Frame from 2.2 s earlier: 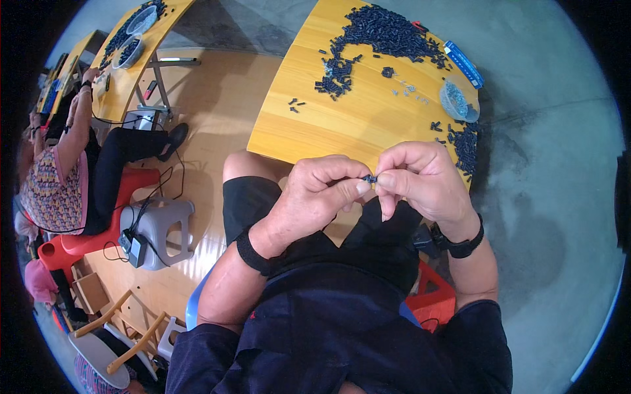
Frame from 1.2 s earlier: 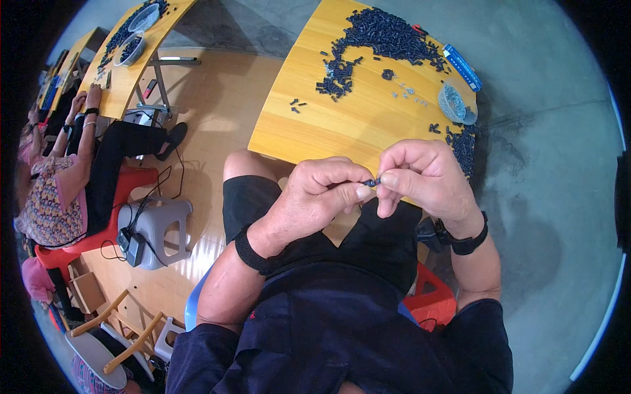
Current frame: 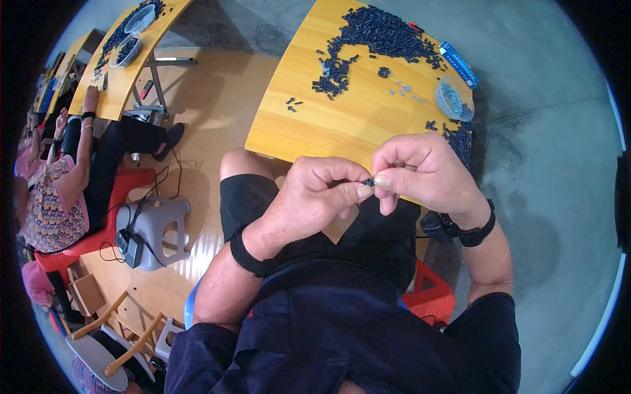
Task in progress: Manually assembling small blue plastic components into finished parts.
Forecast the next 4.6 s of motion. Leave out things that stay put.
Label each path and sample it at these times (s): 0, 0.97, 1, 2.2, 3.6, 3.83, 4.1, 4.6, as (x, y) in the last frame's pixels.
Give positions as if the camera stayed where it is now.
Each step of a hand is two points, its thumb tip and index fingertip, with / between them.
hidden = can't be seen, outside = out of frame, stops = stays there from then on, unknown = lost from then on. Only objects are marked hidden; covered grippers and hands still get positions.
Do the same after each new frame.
dark blue plastic housing: (367, 182) (377, 189) (376, 188) (381, 196) hidden hidden hidden hidden
dark blue plastic cap: (373, 182) hidden hidden (384, 193) hidden hidden hidden hidden
left hand: (367, 191)/(370, 189) (379, 199)/(384, 198) (378, 197)/(383, 197) (380, 202)/(385, 199) (378, 206)/(392, 192) (378, 205)/(392, 192) (382, 208)/(397, 193) (363, 201)/(376, 195)
right hand: (380, 176)/(376, 181) (390, 189)/(383, 188) (390, 187)/(383, 186) (392, 183)/(383, 186) (386, 177)/(368, 215) (385, 176)/(378, 217) (377, 177)/(383, 220) (362, 178)/(351, 204)

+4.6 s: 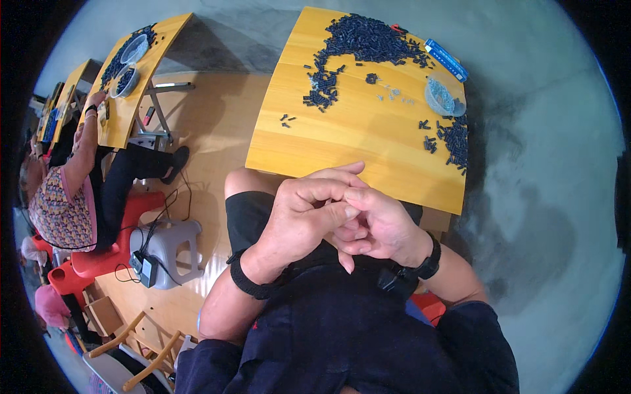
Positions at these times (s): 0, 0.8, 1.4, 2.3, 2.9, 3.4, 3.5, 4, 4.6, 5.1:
left hand: (352, 206)/(364, 199) (347, 203)/(357, 193) (345, 209)/(359, 179) (323, 157)/(324, 158) (323, 155)/(325, 162) (323, 155)/(324, 161) (322, 156)/(324, 161) (321, 156)/(323, 160) (321, 154)/(324, 159) (319, 151)/(322, 156)
right hand: (348, 184)/(342, 210) (364, 161)/(349, 216) (365, 159)/(347, 211) (390, 124)/(394, 123) (346, 87)/(340, 82) (342, 89)/(339, 84) (343, 90)/(340, 86) (342, 92)/(337, 90) (347, 94)/(349, 92) (354, 93)/(348, 92)

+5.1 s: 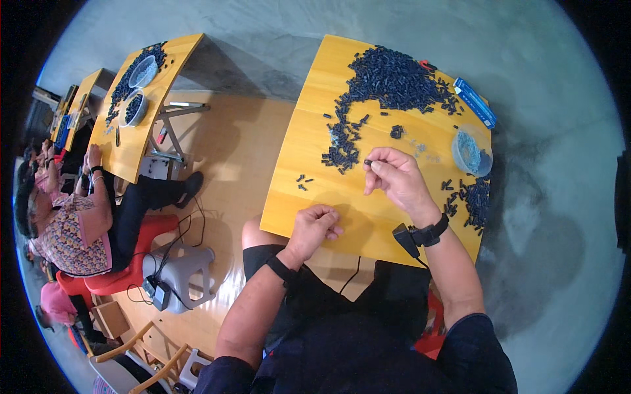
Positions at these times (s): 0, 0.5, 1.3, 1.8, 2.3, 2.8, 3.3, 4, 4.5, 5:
dark blue plastic housing: (368, 162) (353, 198) (331, 208) (337, 217) stops
left hand: (336, 213)/(339, 217) (350, 207)/(352, 197) (333, 212)/(333, 206) (339, 222)/(339, 220) (340, 222)/(339, 220) (337, 221)/(337, 218) stops
right hand: (377, 161)/(371, 159) (362, 195)/(358, 197) (376, 145)/(375, 150) (372, 152)/(372, 155) (411, 166)/(410, 167) (417, 141)/(417, 142) (404, 152)/(406, 153) (415, 140)/(410, 143) (417, 143)/(420, 145) (421, 142)/(420, 141)

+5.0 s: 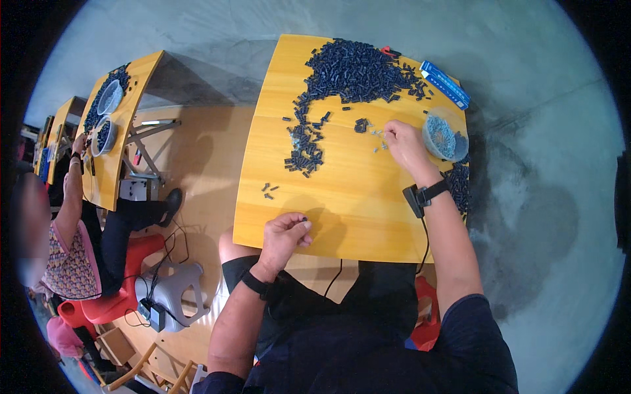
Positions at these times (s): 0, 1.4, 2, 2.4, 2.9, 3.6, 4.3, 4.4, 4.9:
dark blue plastic housing: (305, 219) (325, 199) (335, 225) (328, 246) (337, 283) (337, 299) (337, 289) stops
tiny light blue insert: hidden (351, 195) (344, 235) hidden hidden hidden hidden hidden hidden
left hand: (308, 223)/(308, 221) (327, 204)/(331, 202) (339, 231)/(342, 230) (330, 253)/(335, 249) (338, 289)/(343, 285) (339, 305)/(342, 297) (336, 298)/(339, 286) stops
right hand: (389, 133)/(388, 132) (362, 193)/(362, 193) (354, 241)/(353, 239) outside/(399, 384) unknown

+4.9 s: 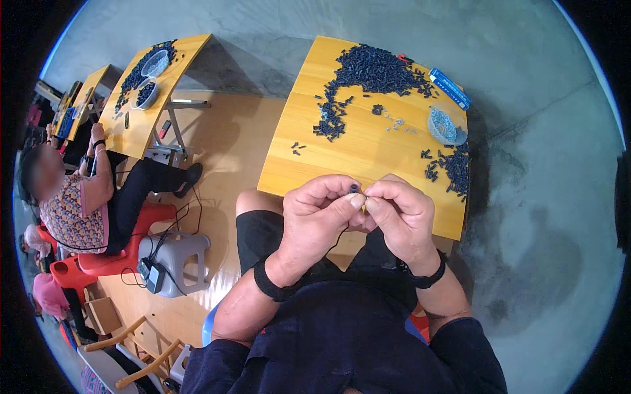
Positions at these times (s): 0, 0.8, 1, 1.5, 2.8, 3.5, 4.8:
dark blue plastic housing: (354, 188) (362, 199) (360, 201) (356, 199) (331, 190) (334, 189) (333, 176)
tiny light blue insert: hidden (365, 196) (362, 198) (358, 197) (333, 189) (335, 188) (335, 174)
left hand: (355, 198)/(357, 186) (361, 209)/(365, 198) (362, 211)/(364, 201) (355, 208)/(358, 201) (333, 194)/(335, 191) (333, 194)/(335, 189) (333, 183)/(334, 178)
right hand: (372, 199)/(369, 198) (375, 194)/(369, 196) (373, 195)/(371, 194) (368, 196)/(366, 193) (364, 126)/(363, 125) (351, 115)/(351, 115) (357, 114)/(357, 114)

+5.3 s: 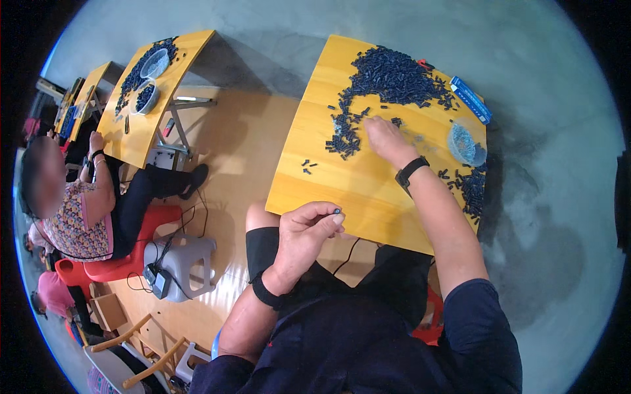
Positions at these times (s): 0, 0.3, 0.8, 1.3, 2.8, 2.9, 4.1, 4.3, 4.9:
dark blue plastic housing: (337, 211) (341, 215) (341, 223) (343, 229) (364, 260) (364, 260) (366, 267) stops
tiny light blue insert: (339, 210) (343, 214) (344, 222) (346, 228) hidden hidden hidden hidden hidden
dark blue plastic cap: hidden hidden hidden hidden (369, 263) (369, 263) (372, 277) (372, 271) (370, 270)
left hand: (340, 218)/(341, 211) (342, 222)/(344, 216) (343, 229)/(344, 224) (344, 236)/(346, 229) (366, 269)/(370, 262) (366, 269)/(370, 263) (369, 274)/(376, 270) (368, 273)/(372, 268) (365, 274)/(368, 268)
right hand: (375, 130)/(374, 130) (384, 142)/(381, 141) (384, 147)/(384, 147) (389, 159)/(388, 157) (377, 257)/(371, 260) (377, 257)/(371, 260) (377, 273)/(369, 276) (382, 267)/(374, 270) (381, 266)/(374, 269)

